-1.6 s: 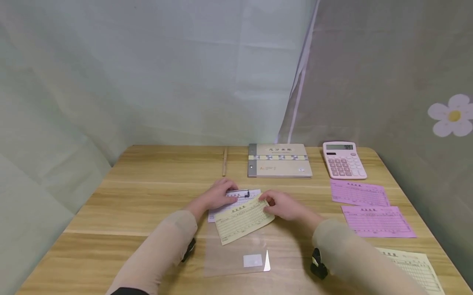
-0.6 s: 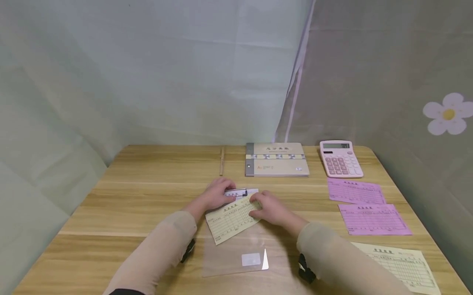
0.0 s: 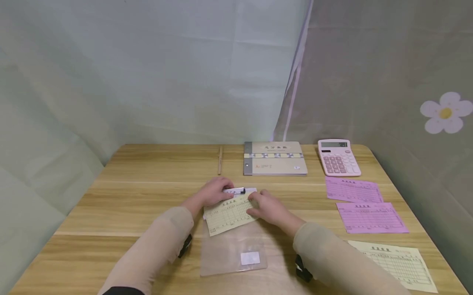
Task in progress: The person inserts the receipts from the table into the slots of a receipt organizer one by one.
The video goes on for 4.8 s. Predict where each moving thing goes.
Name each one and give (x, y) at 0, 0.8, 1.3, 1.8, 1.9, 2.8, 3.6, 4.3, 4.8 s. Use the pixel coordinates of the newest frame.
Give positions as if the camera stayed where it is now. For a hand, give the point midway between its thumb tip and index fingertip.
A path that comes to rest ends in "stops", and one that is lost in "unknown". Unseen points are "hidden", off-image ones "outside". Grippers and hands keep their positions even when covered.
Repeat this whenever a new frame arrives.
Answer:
pink receipt: (353, 191) (353, 191) (353, 191) (353, 191) (353, 191) (349, 190) (348, 190) (326, 193) (315, 193)
right hand: (239, 207) (239, 200) (239, 200) (246, 200) (255, 196) (350, 188) (352, 192) (328, 191) (319, 190)

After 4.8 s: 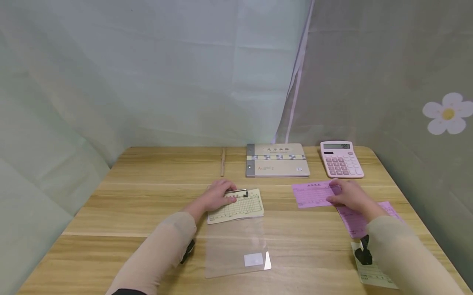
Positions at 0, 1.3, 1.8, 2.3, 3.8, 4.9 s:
pink receipt: (317, 194) (295, 187) (270, 206) (248, 220) (236, 218) (232, 209)
right hand: (321, 191) (301, 180) (275, 194) (252, 207) (242, 212) (239, 204)

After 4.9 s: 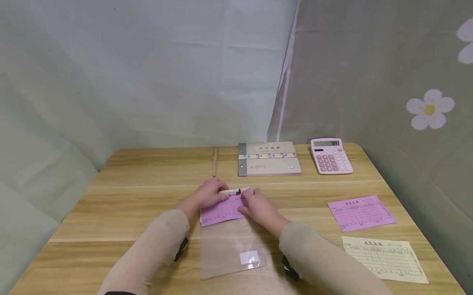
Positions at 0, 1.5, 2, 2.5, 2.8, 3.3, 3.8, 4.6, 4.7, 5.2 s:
pink receipt: (361, 213) (361, 213) (361, 213) (361, 213) (361, 213) (352, 211) (354, 210) (349, 205) (349, 205) (336, 201)
right hand: (232, 204) (232, 200) (250, 203) (299, 197) (322, 200) (359, 207) (369, 211) (359, 210) (359, 210) (350, 202)

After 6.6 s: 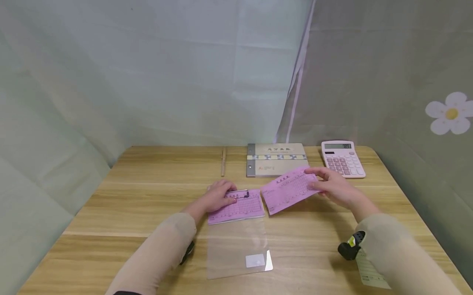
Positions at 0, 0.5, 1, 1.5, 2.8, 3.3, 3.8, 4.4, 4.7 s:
pink receipt: (290, 189) (265, 210) (252, 219) (243, 219) (239, 218) stops
right hand: (299, 180) (273, 197) (260, 207) (252, 207) (246, 208) stops

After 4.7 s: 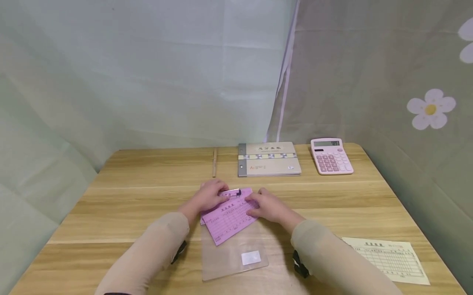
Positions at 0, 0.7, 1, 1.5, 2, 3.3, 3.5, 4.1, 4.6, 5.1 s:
pink receipt: (231, 219) (227, 212) (226, 212) (226, 211) (226, 213) (226, 209) (227, 209) (230, 209) stops
right hand: (237, 207) (235, 204) (234, 204) (233, 203) (233, 202) (234, 200) (234, 200) (243, 202) (271, 206) (295, 208)

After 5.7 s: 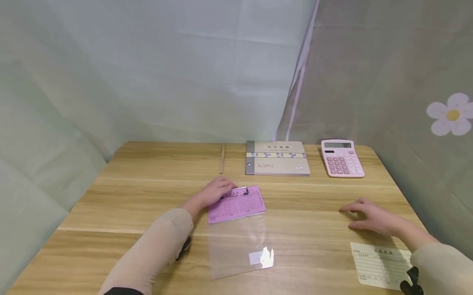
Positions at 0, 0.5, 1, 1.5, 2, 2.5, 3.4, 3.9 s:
yellow receipt: (385, 265) (385, 265) (385, 265) (395, 269) (370, 251) (340, 237) (324, 224) (323, 222)
right hand: (337, 220) (366, 232) (386, 242) (395, 252) (368, 236) (338, 222) (325, 220) (326, 220)

